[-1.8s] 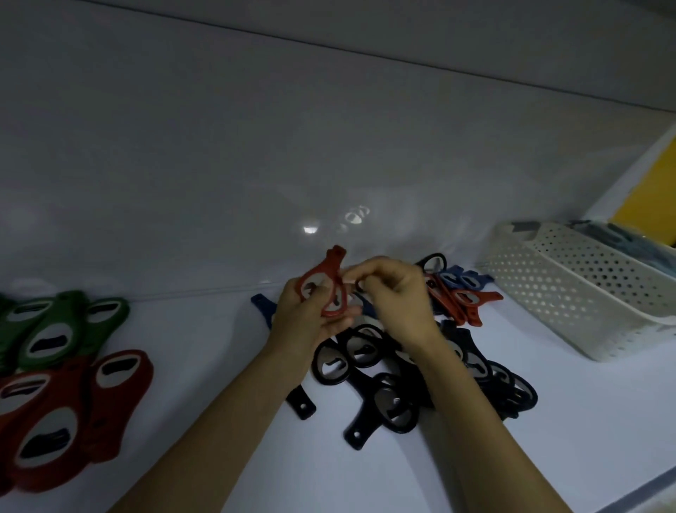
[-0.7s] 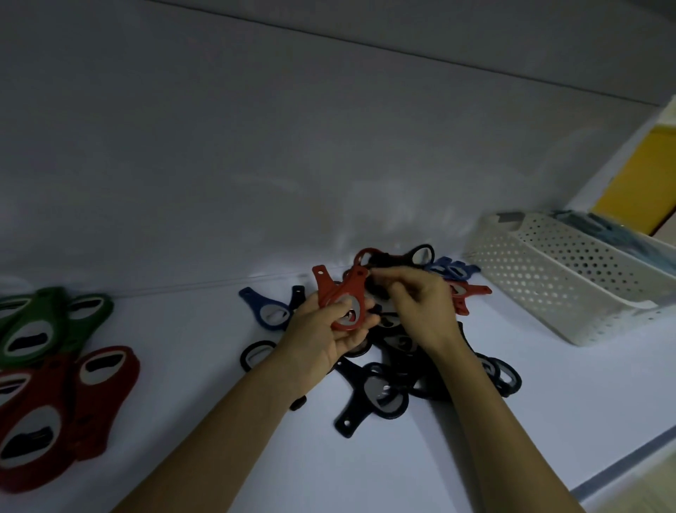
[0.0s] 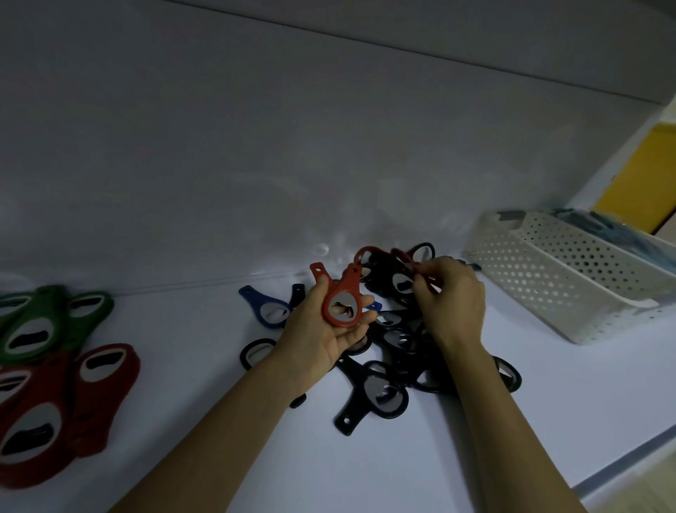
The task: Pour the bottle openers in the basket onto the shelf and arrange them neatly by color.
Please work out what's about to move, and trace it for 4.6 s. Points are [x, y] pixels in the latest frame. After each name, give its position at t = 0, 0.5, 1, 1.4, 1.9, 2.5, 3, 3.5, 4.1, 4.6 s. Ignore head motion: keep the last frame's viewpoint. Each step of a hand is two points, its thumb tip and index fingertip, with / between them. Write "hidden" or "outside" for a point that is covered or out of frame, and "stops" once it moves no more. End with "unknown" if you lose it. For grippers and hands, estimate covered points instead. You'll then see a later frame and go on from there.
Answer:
left hand: [331, 277]/[359, 285] [345, 288]/[352, 278] [357, 301]/[351, 274] [357, 297]/[354, 276] [341, 286]/[353, 280] [351, 303]/[348, 277] [362, 289]/[359, 274] [348, 285]/[353, 275] [344, 289]/[341, 272] [342, 292]/[340, 274]
right hand: [422, 277]/[418, 272] [383, 289]/[376, 281] [402, 289]/[412, 293] [404, 271]/[399, 261] [370, 271]/[353, 295] [458, 278]/[454, 274] [378, 269]/[379, 262] [458, 278]/[451, 274] [374, 250]/[381, 251] [372, 251]/[370, 250]

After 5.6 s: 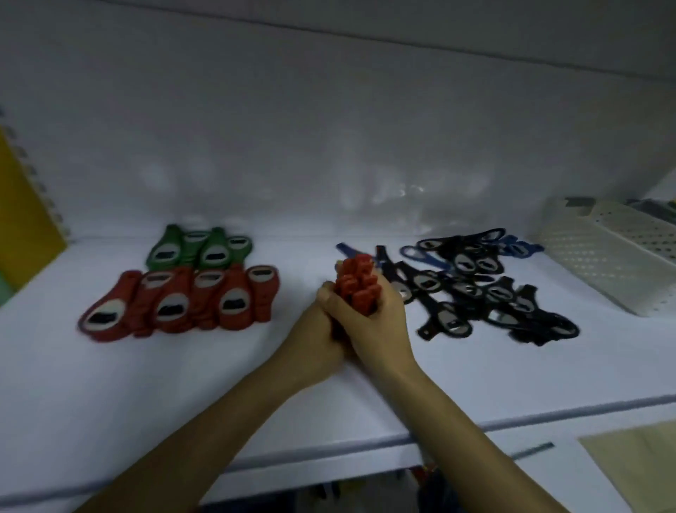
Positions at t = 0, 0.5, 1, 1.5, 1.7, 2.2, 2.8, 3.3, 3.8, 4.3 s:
stack of red bottle openers: [358, 283] [344, 289] [353, 289] [317, 283] [314, 284] [289, 291] stops
stack of black bottle openers: hidden hidden hidden hidden hidden hidden hidden hidden [386, 301] [391, 285]
left hand: [360, 326]/[368, 302] [355, 317]/[352, 299] [335, 319]/[329, 289] [320, 282]/[285, 252] [250, 256]/[263, 246] [265, 274]/[270, 273] [263, 273]/[270, 274] [366, 301]/[382, 279] [394, 312]/[397, 290] [393, 292]/[395, 277]
right hand: [320, 295]/[335, 274] [313, 283]/[321, 256] [320, 278]/[326, 294] [314, 264]/[309, 271] [306, 263]/[318, 269] [279, 266]/[304, 282] [293, 268]/[302, 290] [401, 296]/[395, 300] [450, 322]/[443, 311] [466, 327]/[461, 295]

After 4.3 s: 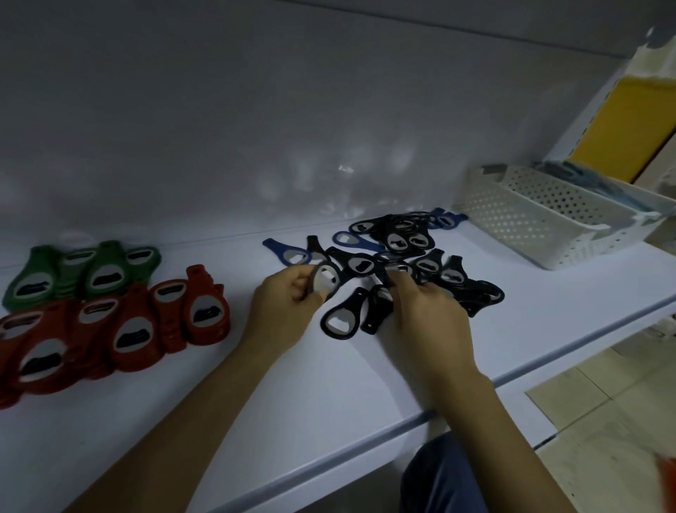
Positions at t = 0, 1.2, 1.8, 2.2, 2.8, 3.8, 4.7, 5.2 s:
stack of black bottle openers: [323, 280] [311, 283] [297, 284] [305, 291] [314, 302] [304, 303] [316, 299] [299, 291]
left hand: [326, 288]/[327, 272] [310, 258]/[321, 255] [311, 266]/[318, 265] [318, 281]/[325, 273] [307, 253]/[349, 277] [301, 255]/[329, 267] [306, 246]/[349, 262] [312, 266]/[325, 261]
right hand: [404, 312]/[395, 280] [349, 303]/[340, 281] [306, 324]/[333, 310] [341, 324]/[337, 311] [363, 299]/[351, 289] [313, 285]/[294, 268] [340, 251]/[337, 256] [332, 280]/[346, 281]

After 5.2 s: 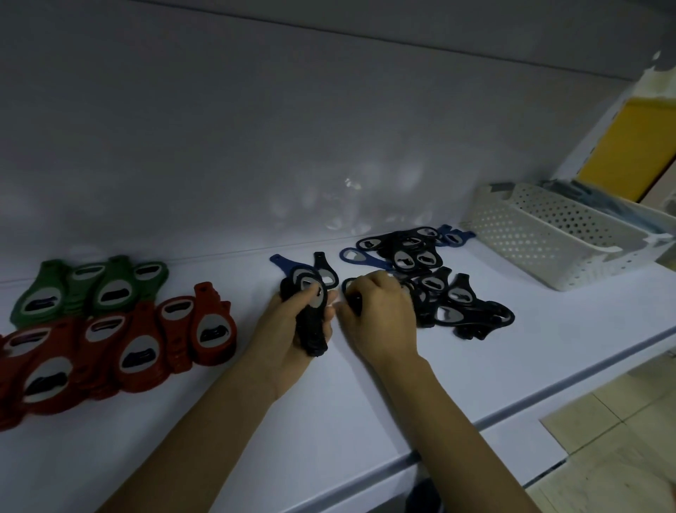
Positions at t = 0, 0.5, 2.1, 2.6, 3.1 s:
stack of black bottle openers: [307, 311] [309, 313] [328, 319] [326, 294] [332, 292]
left hand: [321, 286]/[333, 281] [311, 290]/[320, 283] [327, 276]/[346, 274] [340, 289]/[330, 259] [341, 329]/[340, 280]
right hand: [340, 299]/[353, 300] [365, 299]/[362, 300] [332, 270]/[332, 276] [291, 317]/[297, 293] [288, 315]/[312, 260]

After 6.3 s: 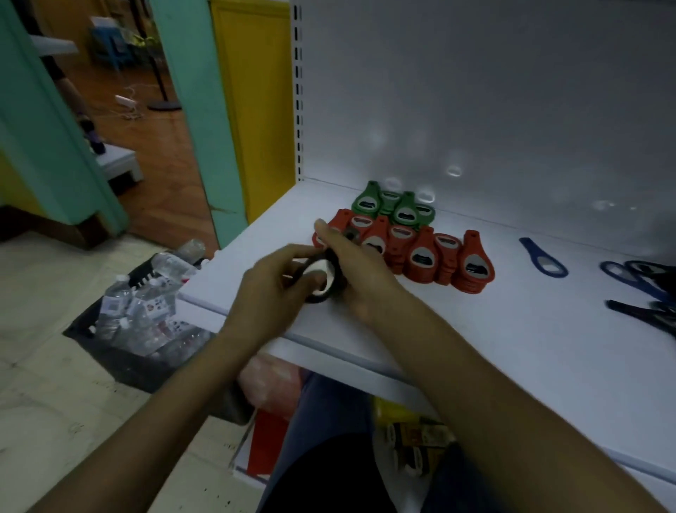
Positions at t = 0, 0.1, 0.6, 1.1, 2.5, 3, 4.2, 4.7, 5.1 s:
stack of black bottle openers: [320, 275] [302, 269] [288, 271] [285, 267] [335, 259] hidden hidden hidden hidden
left hand: [321, 275]/[327, 252] [302, 270]/[300, 250] [293, 268]/[283, 275] [297, 282]/[275, 249] [614, 358]/outside outside outside outside outside
right hand: [314, 227]/[315, 243] [313, 237]/[318, 261] [308, 268]/[300, 260] [306, 263]/[292, 255] [654, 346]/outside outside outside outside outside

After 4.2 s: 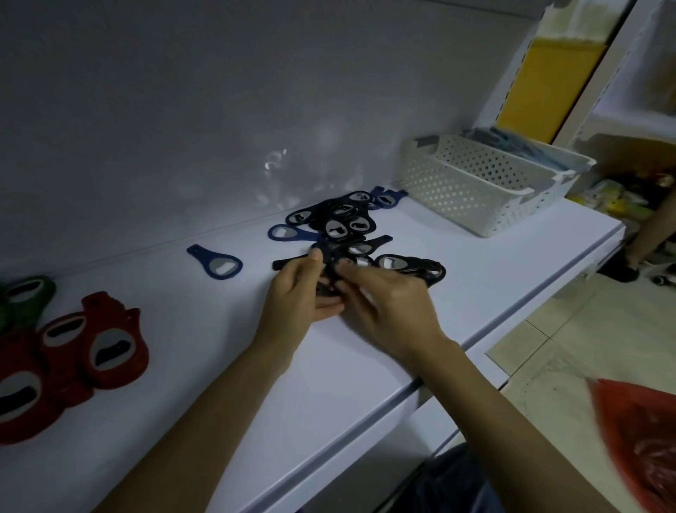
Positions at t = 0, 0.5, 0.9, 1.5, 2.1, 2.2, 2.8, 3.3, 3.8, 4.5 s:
bunch of black bottle openers: [327, 277] [328, 268] [324, 268] [321, 266] [323, 267] [328, 268] [324, 267] [326, 266] [314, 264] [305, 263]
left hand: [319, 254]/[332, 260] [328, 278]/[330, 260] [329, 279]/[325, 257] [318, 267]/[319, 258] [329, 265]/[333, 260] [318, 252]/[332, 255] [330, 282]/[323, 254] [329, 283]/[321, 257] [323, 275]/[319, 252] [323, 270]/[323, 243]
right hand: [345, 280]/[340, 265] [369, 261]/[377, 232] [381, 268]/[380, 267] [361, 261]/[349, 259] [398, 262]/[390, 247] [369, 266]/[359, 254] [365, 276]/[351, 268] [387, 280]/[380, 246] [377, 259]/[368, 242] [359, 281]/[337, 251]

